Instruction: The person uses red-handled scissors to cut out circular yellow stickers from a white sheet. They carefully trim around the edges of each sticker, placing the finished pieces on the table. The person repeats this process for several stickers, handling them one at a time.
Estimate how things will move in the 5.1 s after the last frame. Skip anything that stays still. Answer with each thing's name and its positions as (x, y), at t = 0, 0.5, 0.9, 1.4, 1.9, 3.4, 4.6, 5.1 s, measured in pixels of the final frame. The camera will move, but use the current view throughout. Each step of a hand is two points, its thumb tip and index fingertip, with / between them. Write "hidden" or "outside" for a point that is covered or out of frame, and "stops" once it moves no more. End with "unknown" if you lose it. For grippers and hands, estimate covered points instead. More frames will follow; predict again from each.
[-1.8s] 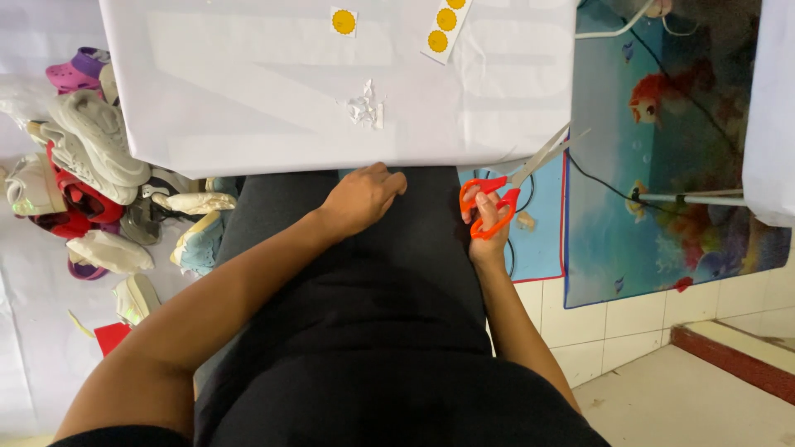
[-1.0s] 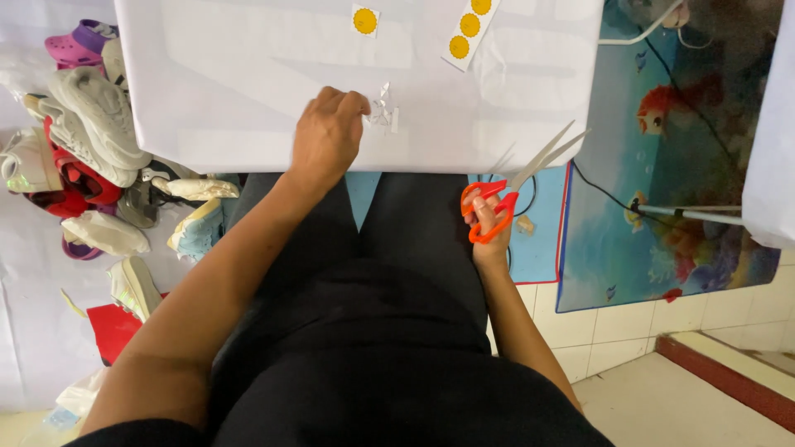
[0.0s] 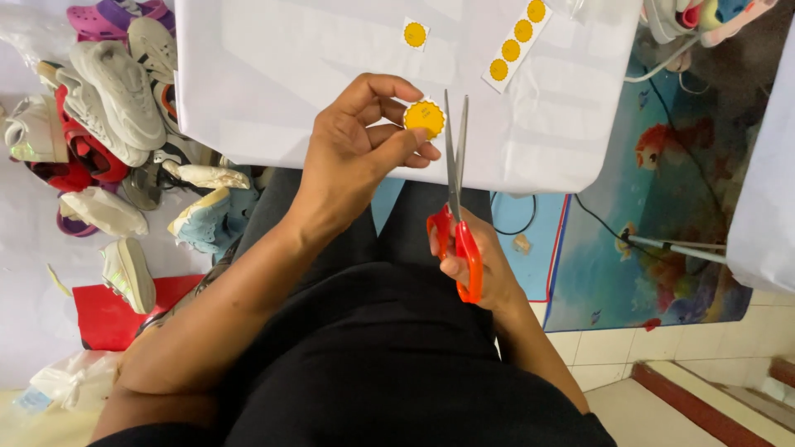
red-handled scissors: (455, 202) (472, 211) (479, 213) (479, 214) (477, 212) (476, 215) (473, 213) (471, 204)
round yellow sticker: (424, 119) (458, 146) (467, 155) (469, 156) (464, 154) (466, 166) (465, 169) (456, 150)
left hand: (427, 133)/(418, 104) (458, 163)/(453, 128) (466, 172)/(461, 134) (468, 172)/(465, 136) (462, 170)/(461, 135) (470, 174)/(452, 155) (470, 179)/(446, 164) (462, 158)/(454, 133)
right hand: (443, 259)/(435, 251) (463, 288)/(440, 258) (472, 287)/(443, 266) (475, 286)/(444, 267) (476, 277)/(449, 257) (460, 266)/(439, 258) (452, 263)/(435, 255) (467, 257)/(441, 259)

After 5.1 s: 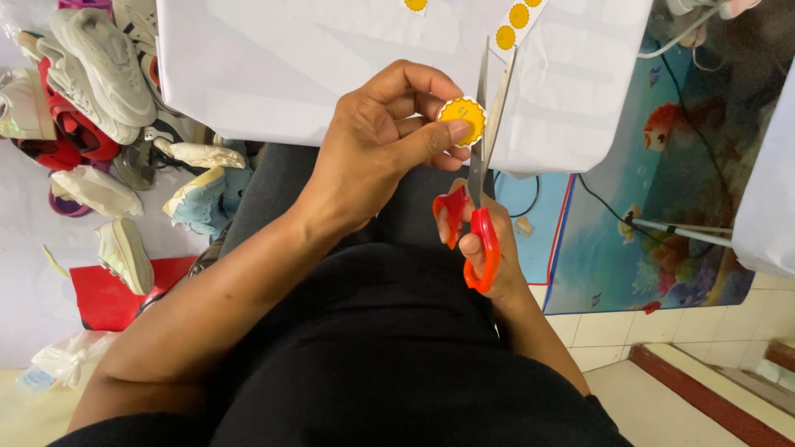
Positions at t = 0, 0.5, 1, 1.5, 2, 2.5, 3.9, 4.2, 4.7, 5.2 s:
round yellow sticker: (461, 122) (457, 116) (452, 116) (457, 124) (457, 127) (452, 121) (445, 114) stops
left hand: (467, 131)/(459, 103) (461, 123)/(459, 95) (455, 126)/(457, 94) (459, 133)/(455, 105) (460, 135)/(452, 111) (456, 131)/(450, 103) (448, 115)/(454, 91) (449, 118)/(440, 84) (448, 118)/(438, 95) (451, 120)/(439, 101)
right hand: (471, 238)/(442, 242) (465, 236)/(441, 242) (464, 236)/(443, 244) (461, 239)/(435, 237) (457, 236)/(435, 238) (456, 235)/(435, 242) (458, 237)/(443, 242) (458, 236)/(444, 243) (450, 232)/(445, 243) (449, 227)/(443, 242)

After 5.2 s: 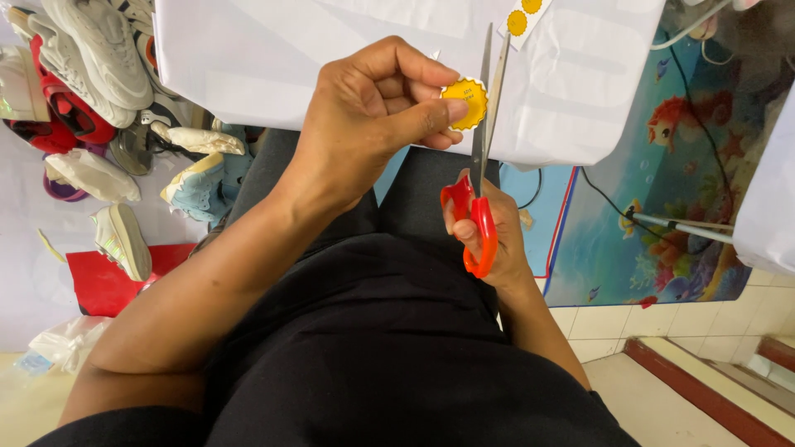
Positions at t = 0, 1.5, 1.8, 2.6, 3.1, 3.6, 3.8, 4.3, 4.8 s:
red-handled scissors: (477, 171) (475, 171) (474, 171) (477, 174) (476, 174) (480, 173) (480, 174) (479, 174) (466, 149)
round yellow sticker: (463, 103) (462, 105) (455, 100) (458, 103) (458, 108) (467, 114) (466, 117) (465, 119) (454, 95)
left hand: (464, 110)/(453, 89) (461, 112)/(450, 92) (459, 104)/(445, 83) (463, 105)/(463, 81) (464, 106)/(465, 87) (470, 117)/(462, 94) (470, 118)/(462, 100) (470, 122)/(459, 104) (463, 92)/(452, 84)
right hand: (458, 221)/(450, 236) (456, 217)/(443, 234) (464, 222)/(448, 239) (474, 232)/(451, 240) (466, 226)/(450, 238) (469, 227)/(449, 236) (466, 226)/(453, 237) (463, 225)/(453, 238) (449, 190)/(448, 216)

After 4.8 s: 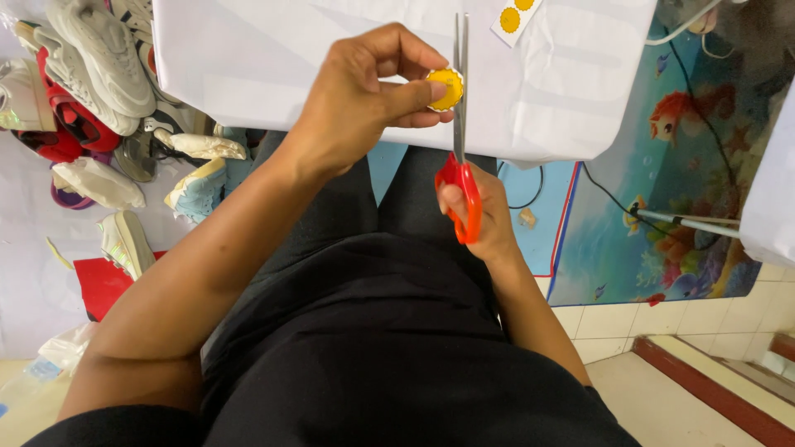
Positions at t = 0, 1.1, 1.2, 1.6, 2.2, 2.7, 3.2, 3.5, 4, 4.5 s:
right hand: (443, 185)/(444, 212) (459, 187)/(445, 195) (459, 188)/(444, 197) (459, 190)/(442, 198) (454, 189)/(439, 202) (451, 191)/(436, 203) (450, 192)/(437, 203) (457, 198)/(439, 203) stops

